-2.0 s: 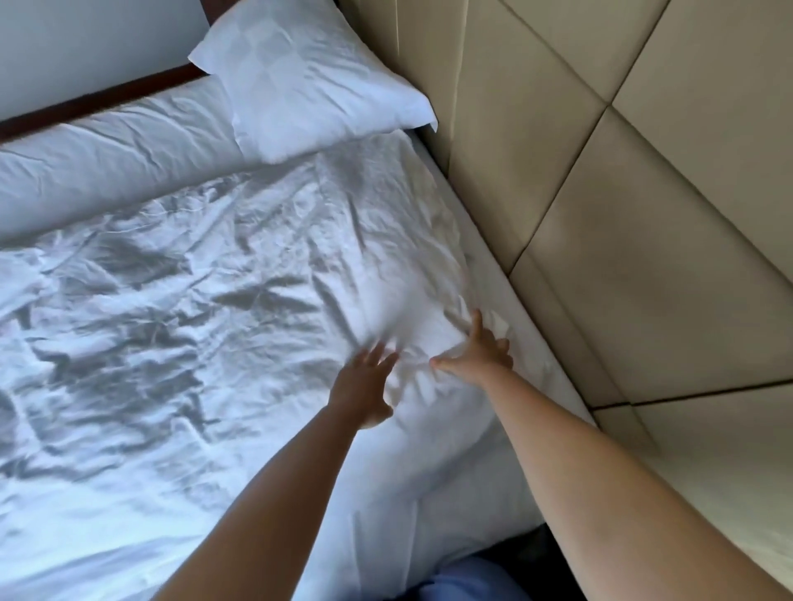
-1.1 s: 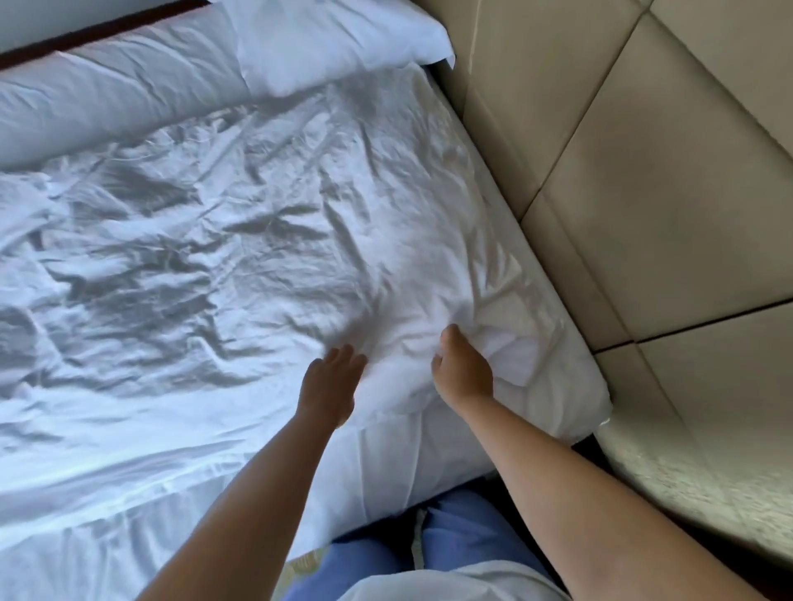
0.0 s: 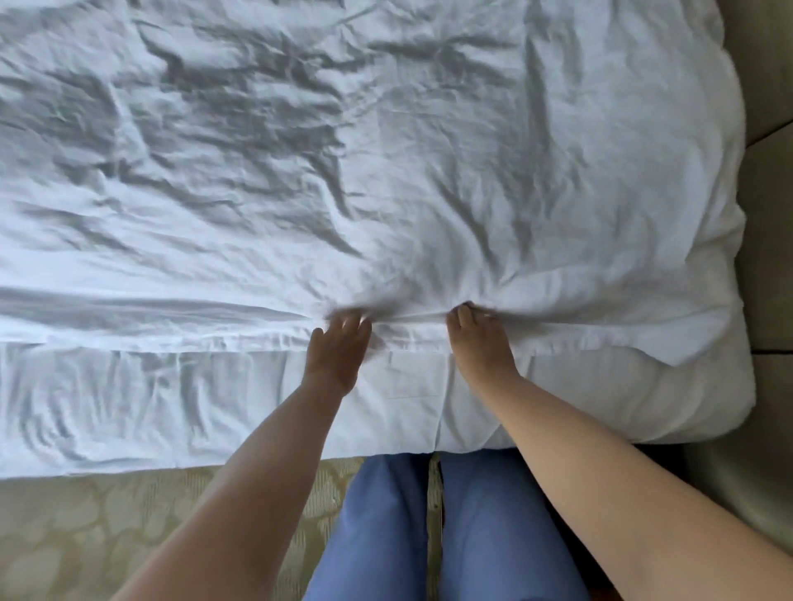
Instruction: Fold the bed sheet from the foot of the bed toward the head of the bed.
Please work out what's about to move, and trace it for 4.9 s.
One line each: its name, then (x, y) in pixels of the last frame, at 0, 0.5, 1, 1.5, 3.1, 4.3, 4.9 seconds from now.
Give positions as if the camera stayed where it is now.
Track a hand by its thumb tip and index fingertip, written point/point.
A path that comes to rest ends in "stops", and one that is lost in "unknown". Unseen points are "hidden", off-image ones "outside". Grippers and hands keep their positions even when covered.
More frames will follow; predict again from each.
white bed sheet (duvet): (297, 174) (232, 146) (163, 118) (192, 119) (185, 110) (302, 128) (316, 128)
left hand: (342, 351)/(364, 313) (345, 350)/(355, 352) (378, 281)/(346, 280) (316, 338)/(324, 289) outside (518, 209)/(514, 222) (520, 258)/(533, 254)
right hand: (481, 362)/(470, 340) (458, 361)/(456, 303) (532, 232)/(512, 207) (562, 272)/(523, 229) outside (684, 234)/(665, 222) (664, 286)/(682, 275)

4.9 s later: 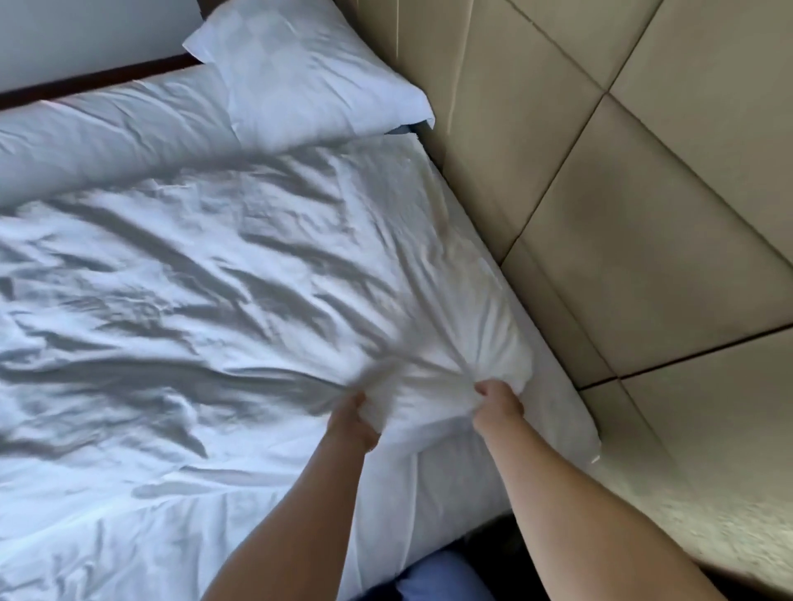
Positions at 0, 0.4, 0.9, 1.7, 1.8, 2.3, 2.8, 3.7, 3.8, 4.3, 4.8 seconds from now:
white bed sheet (duvet): (198, 322) (206, 314) (202, 312) (38, 360) (38, 360) (38, 360) outside outside outside (54, 337) (54, 337)
left hand: (366, 395)/(369, 393) (367, 389)/(368, 382) (373, 389)/(374, 374) (112, 517)/(113, 513) (53, 557)/(54, 551) outside outside outside outside outside outside
right hand: (470, 381)/(480, 369) (481, 313)/(477, 300) (453, 322)/(445, 337) (195, 425)/(199, 429) (154, 448)/(156, 455) (36, 470)/(61, 484) outside outside outside outside outside

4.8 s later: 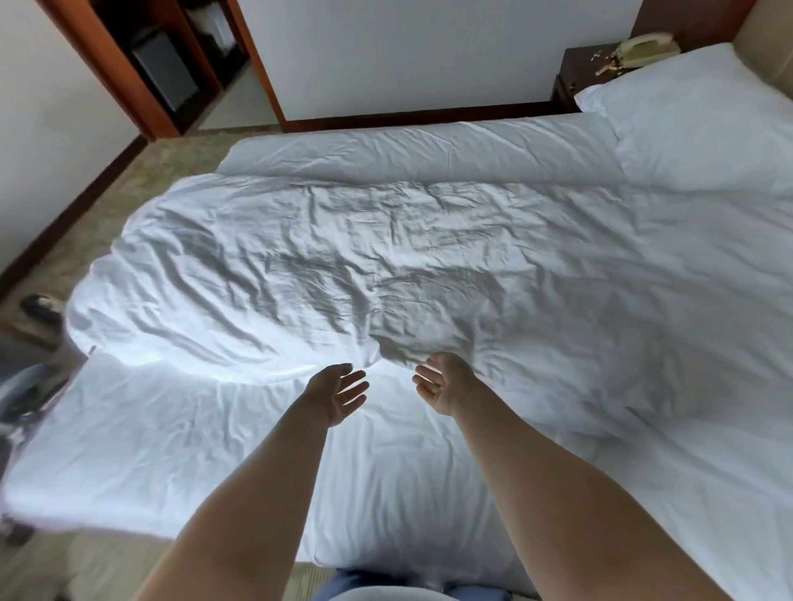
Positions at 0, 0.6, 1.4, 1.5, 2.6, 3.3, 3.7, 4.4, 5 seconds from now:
white bed sheet (duvet): (396, 279) (396, 279) (424, 288) (417, 286) (379, 271) (379, 271) (379, 271) (326, 258) (278, 250)
left hand: (353, 372)/(358, 370) (285, 355)/(288, 356) (281, 293)/(282, 294) (276, 287)/(271, 279) (231, 350)/(237, 352) (173, 360)/(178, 355) (154, 329)/(160, 330) (137, 247)/(133, 256) (126, 319)/(122, 308)
right hand: (428, 359)/(418, 361) (341, 346)/(339, 358) (343, 288)/(342, 301) (349, 286)/(346, 289) (307, 340)/(307, 349) (234, 337)/(237, 348) (188, 302)/(198, 323) (181, 256)/(181, 250) (183, 314)/(181, 320)

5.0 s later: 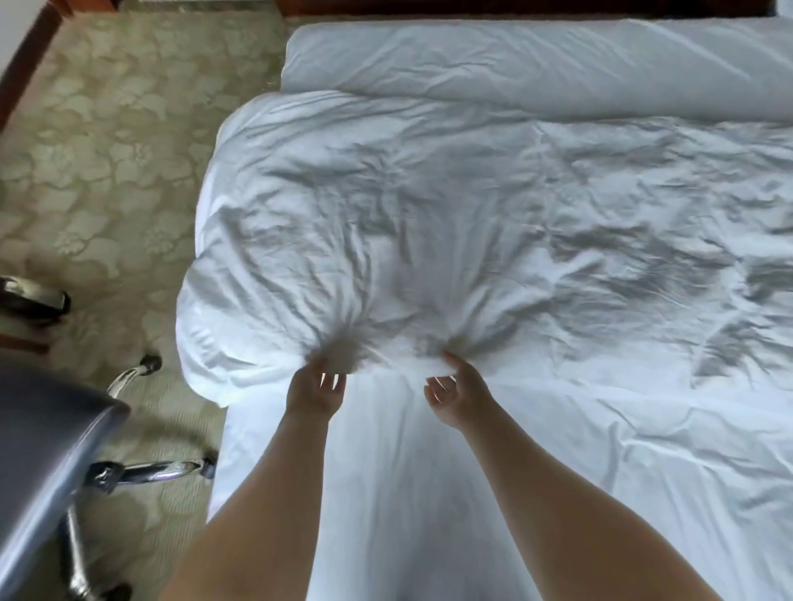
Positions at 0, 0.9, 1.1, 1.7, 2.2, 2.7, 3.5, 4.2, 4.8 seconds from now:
white bed sheet (duvet): (582, 248) (544, 342) (544, 342) (544, 342) (405, 227) (379, 212) (377, 221) (323, 221) (327, 228)
left hand: (332, 365)/(324, 351) (220, 445)/(230, 445) (187, 466)/(208, 432) (196, 414)/(208, 377) (221, 345)/(220, 287) (176, 261)/(175, 214) (143, 337)/(191, 302) (123, 300)/(177, 338) (128, 340)/(138, 348)
right hand: (434, 355)/(434, 364) (319, 447)/(329, 436) (291, 460)/(303, 447) (265, 371)/(267, 377) (234, 286)/(236, 295) (213, 214)/(206, 203) (226, 326)/(231, 343) (137, 282)/(148, 283) (175, 347)/(186, 362)

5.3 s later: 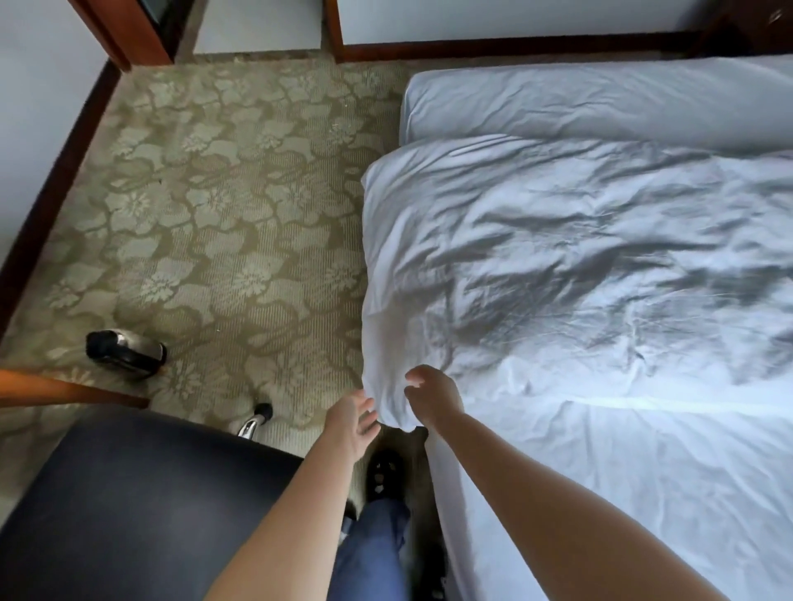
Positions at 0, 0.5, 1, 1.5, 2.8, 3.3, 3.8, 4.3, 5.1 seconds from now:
white bed sheet (duvet): (632, 273) (571, 260) (550, 264) (665, 262) outside outside outside outside outside
left hand: (366, 403)/(368, 395) (388, 377)/(393, 386) (399, 385)/(403, 388) (403, 322)/(421, 335) (506, 174)/(530, 105) (613, 107)/(623, 105) (737, 196)/(756, 185) (702, 195)/(758, 163) outside
right hand: (413, 387)/(398, 384) (443, 400)/(419, 363) (449, 393)/(445, 381) (468, 325)/(456, 306) (643, 157)/(656, 150) (738, 170)/(754, 170) (776, 268)/(779, 311) (752, 239)/(787, 267) outside

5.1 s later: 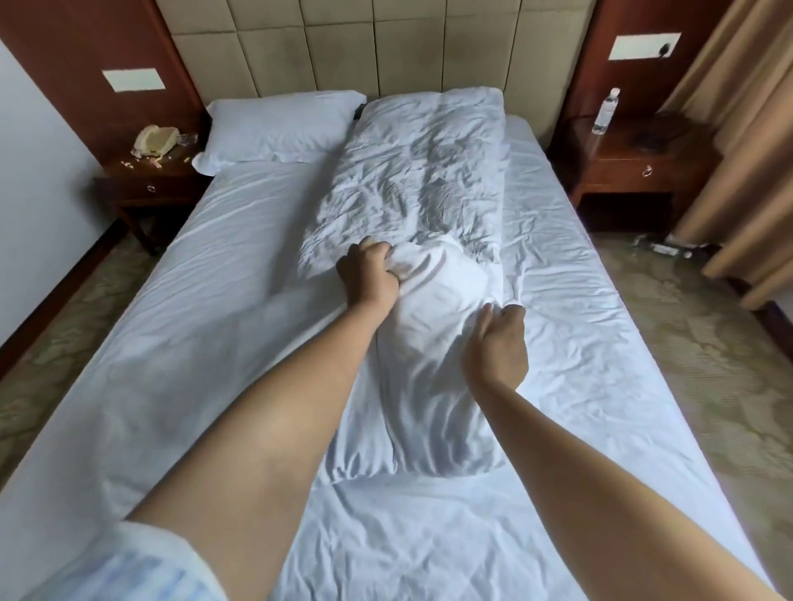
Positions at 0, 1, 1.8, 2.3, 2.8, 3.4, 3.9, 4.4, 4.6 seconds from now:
white bed sheet (duvet): (415, 242) (369, 272) (342, 247) (355, 249) (342, 256) (286, 240) (317, 252) (334, 235) (351, 240)
left hand: (378, 275)/(386, 261) (277, 432)/(283, 360) (289, 289)/(302, 285) (280, 376)/(283, 361) (185, 414)/(219, 393) (153, 301)/(149, 304) (192, 319)/(203, 311) (244, 306)/(247, 291) (279, 347)/(273, 314)
right hand: (493, 305)/(496, 320) (311, 388)/(319, 338) (365, 307)/(383, 300) (307, 323)/(305, 332) (256, 348)/(287, 331) (113, 335)/(177, 341) (255, 340)/(284, 345) (276, 284)/(294, 287) (300, 314)/(322, 316)

